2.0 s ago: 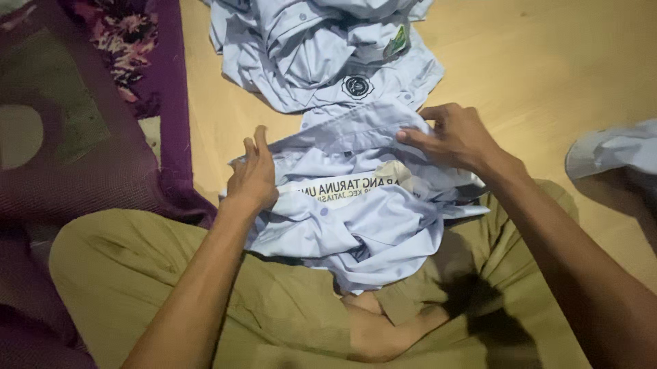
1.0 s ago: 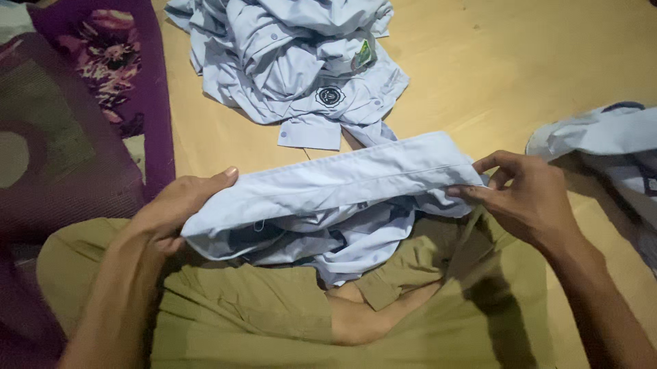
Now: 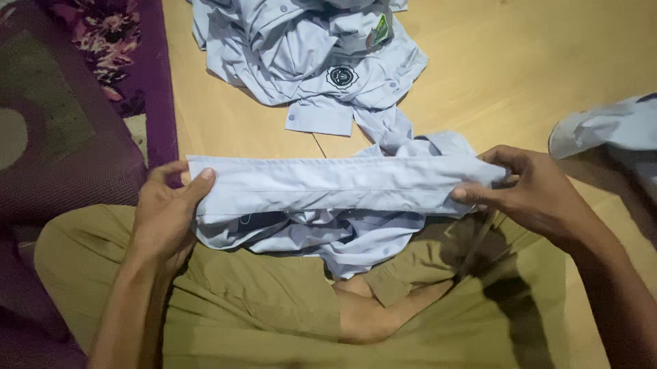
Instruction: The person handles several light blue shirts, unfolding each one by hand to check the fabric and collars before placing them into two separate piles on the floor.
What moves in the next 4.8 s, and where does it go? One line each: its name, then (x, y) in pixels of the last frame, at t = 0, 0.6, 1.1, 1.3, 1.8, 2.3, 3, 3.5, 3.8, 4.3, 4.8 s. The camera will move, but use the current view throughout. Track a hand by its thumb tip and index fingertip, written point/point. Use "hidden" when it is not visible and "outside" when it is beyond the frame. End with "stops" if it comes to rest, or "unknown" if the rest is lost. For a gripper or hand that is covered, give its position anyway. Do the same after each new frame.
light blue button-up shirt: (342, 205) (344, 204) (351, 202) (353, 197) (345, 206) (345, 211) (349, 204) (347, 199) (344, 201) (342, 197) (342, 194)
left hand: (211, 174)/(186, 167) (240, 205)/(238, 177) (270, 214)/(269, 196) (287, 202)/(276, 194) (298, 206)/(261, 192) (313, 197)/(284, 193) (320, 167)/(314, 176) (265, 158)/(243, 161) (274, 160)/(245, 169) (280, 150)/(270, 156) (319, 144)/(318, 135)
right hand: (455, 195)/(470, 183) (465, 161)/(513, 111) (463, 163)/(471, 152) (478, 140)/(491, 137) (372, 183)/(383, 166) (357, 186)/(355, 180) (365, 163)/(390, 168) (422, 136)/(470, 149) (415, 143)/(455, 153) (400, 148)/(417, 144) (410, 152)/(407, 144)

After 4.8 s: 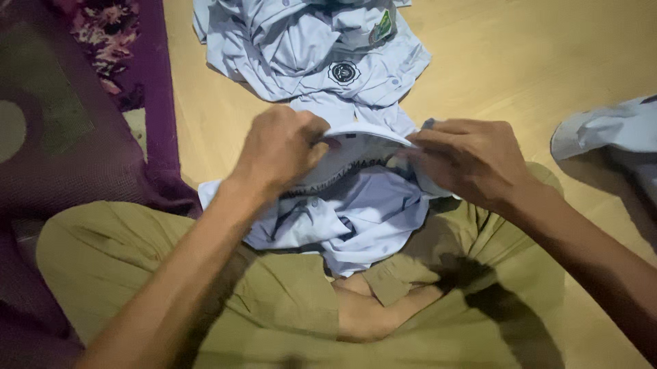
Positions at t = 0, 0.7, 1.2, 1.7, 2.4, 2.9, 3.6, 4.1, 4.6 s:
light blue button-up shirt: (344, 195) (345, 188) (347, 187) (345, 184) (345, 193) (350, 187) (347, 183) (349, 182) (352, 182)
left hand: (322, 144)/(320, 135) (304, 127)/(306, 137) (320, 124)/(323, 126) (320, 114)/(318, 112) (287, 160)/(276, 158) (272, 135)/(260, 147) (283, 142)/(270, 124) (291, 181)/(291, 160) (325, 188)/(306, 167)
right hand: (413, 154)/(411, 146) (384, 123)/(394, 124) (374, 120)/(379, 124) (369, 98)/(368, 95) (429, 144)/(436, 139) (451, 121)/(452, 136) (425, 134)/(435, 113) (412, 172)/(432, 152) (447, 143)/(473, 128)

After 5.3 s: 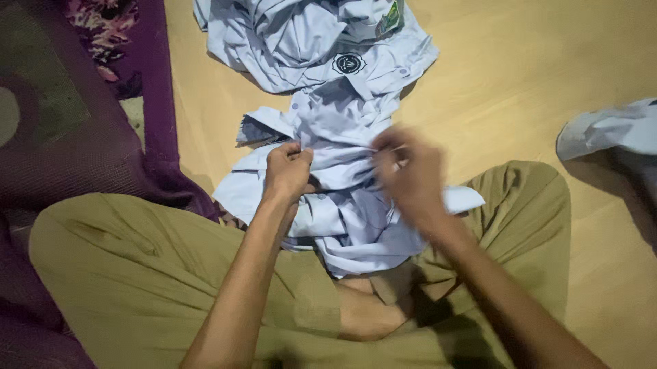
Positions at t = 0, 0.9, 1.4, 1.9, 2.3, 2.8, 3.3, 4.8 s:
light blue button-up shirt: (344, 179) (340, 181) (330, 188) (344, 180) (347, 185) (338, 185) (343, 177) (342, 155)
left hand: (313, 153)/(307, 151) (275, 84)/(278, 110) (342, 199)/(344, 196) (323, 180)/(324, 172) (332, 161)/(321, 178) (271, 129)/(261, 150) (306, 107)/(304, 79) (243, 170)/(214, 150)
right hand: (387, 158)/(375, 147) (328, 248)/(325, 240) (384, 140)/(385, 144) (472, 91)/(481, 113) (429, 175)/(433, 158) (394, 126)/(403, 140) (372, 96)/(376, 67) (413, 142)/(410, 151)

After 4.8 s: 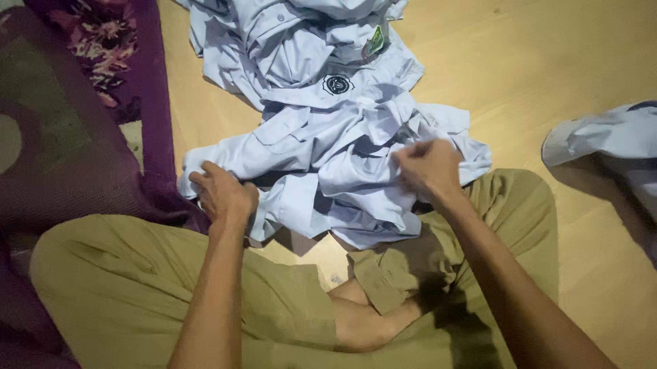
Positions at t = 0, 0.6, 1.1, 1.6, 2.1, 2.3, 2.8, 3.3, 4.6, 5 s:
light blue button-up shirt: (334, 169) (325, 169) (336, 182) (348, 205) (343, 206) (341, 202) (344, 203) (334, 203) (341, 216) (338, 214)
left hand: (238, 187)/(210, 169) (335, 212)/(284, 185) (357, 213)/(342, 206) (322, 226)/(276, 212) (366, 259)/(362, 245) (365, 263)/(366, 266) (358, 240)/(330, 211) (231, 191)/(233, 199) (280, 192)/(247, 167) (242, 191)/(246, 172)
right hand: (400, 154)/(398, 162) (373, 213)/(392, 195) (423, 215)/(428, 207) (433, 241)/(458, 239) (361, 205)/(367, 199) (341, 217)/(357, 215) (366, 172)/(368, 172) (403, 222)/(406, 191) (339, 329)/(354, 287) (406, 246)/(403, 244)

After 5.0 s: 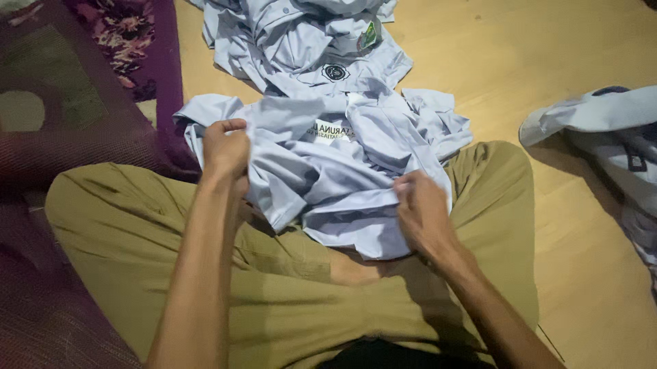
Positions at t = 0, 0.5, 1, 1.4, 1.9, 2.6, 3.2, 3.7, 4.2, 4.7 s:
light blue button-up shirt: (334, 164) (336, 165) (344, 165) (346, 165) (338, 166) (336, 169) (341, 173) (338, 164) (340, 180) (340, 174)
left hand: (248, 141)/(252, 126) (285, 159)/(259, 137) (351, 202)/(323, 148) (344, 219)/(341, 197) (345, 230)/(339, 227) (334, 224)/(332, 223) (287, 100)/(278, 115) (309, 107)/(300, 108) (304, 145)/(292, 152) (301, 127)/(279, 103)
right hand: (394, 193)/(391, 193) (356, 220)/(357, 223) (435, 163)/(436, 176) (427, 178)/(438, 168) (354, 210)/(350, 203) (379, 193)/(380, 197) (378, 124)/(389, 138) (375, 79)/(387, 86) (370, 130)/(378, 143) (383, 116)/(402, 120)

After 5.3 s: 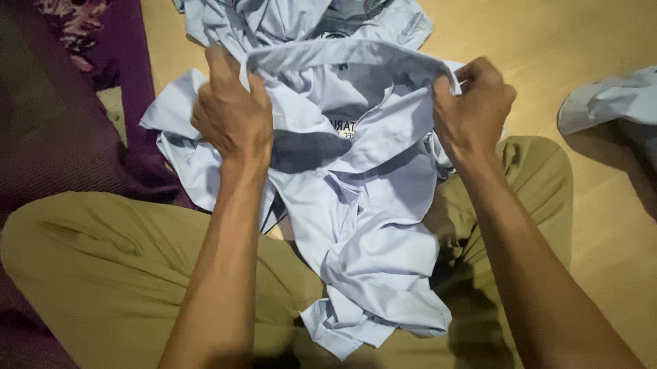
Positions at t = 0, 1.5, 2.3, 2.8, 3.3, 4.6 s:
light blue button-up shirt: (347, 184) (359, 194) (356, 191) (359, 185) (361, 194) (364, 197)
left hand: (251, 75)/(226, 63) (365, 133)/(357, 112) (360, 127)/(360, 131) (376, 96)/(379, 100) (366, 137)/(361, 136) (352, 136)/(352, 138)
right hand: (449, 77)/(456, 85) (372, 111)/(374, 114) (360, 136)/(372, 131) (377, 109)/(395, 107) (376, 128)/(382, 137) (383, 134)/(381, 130)

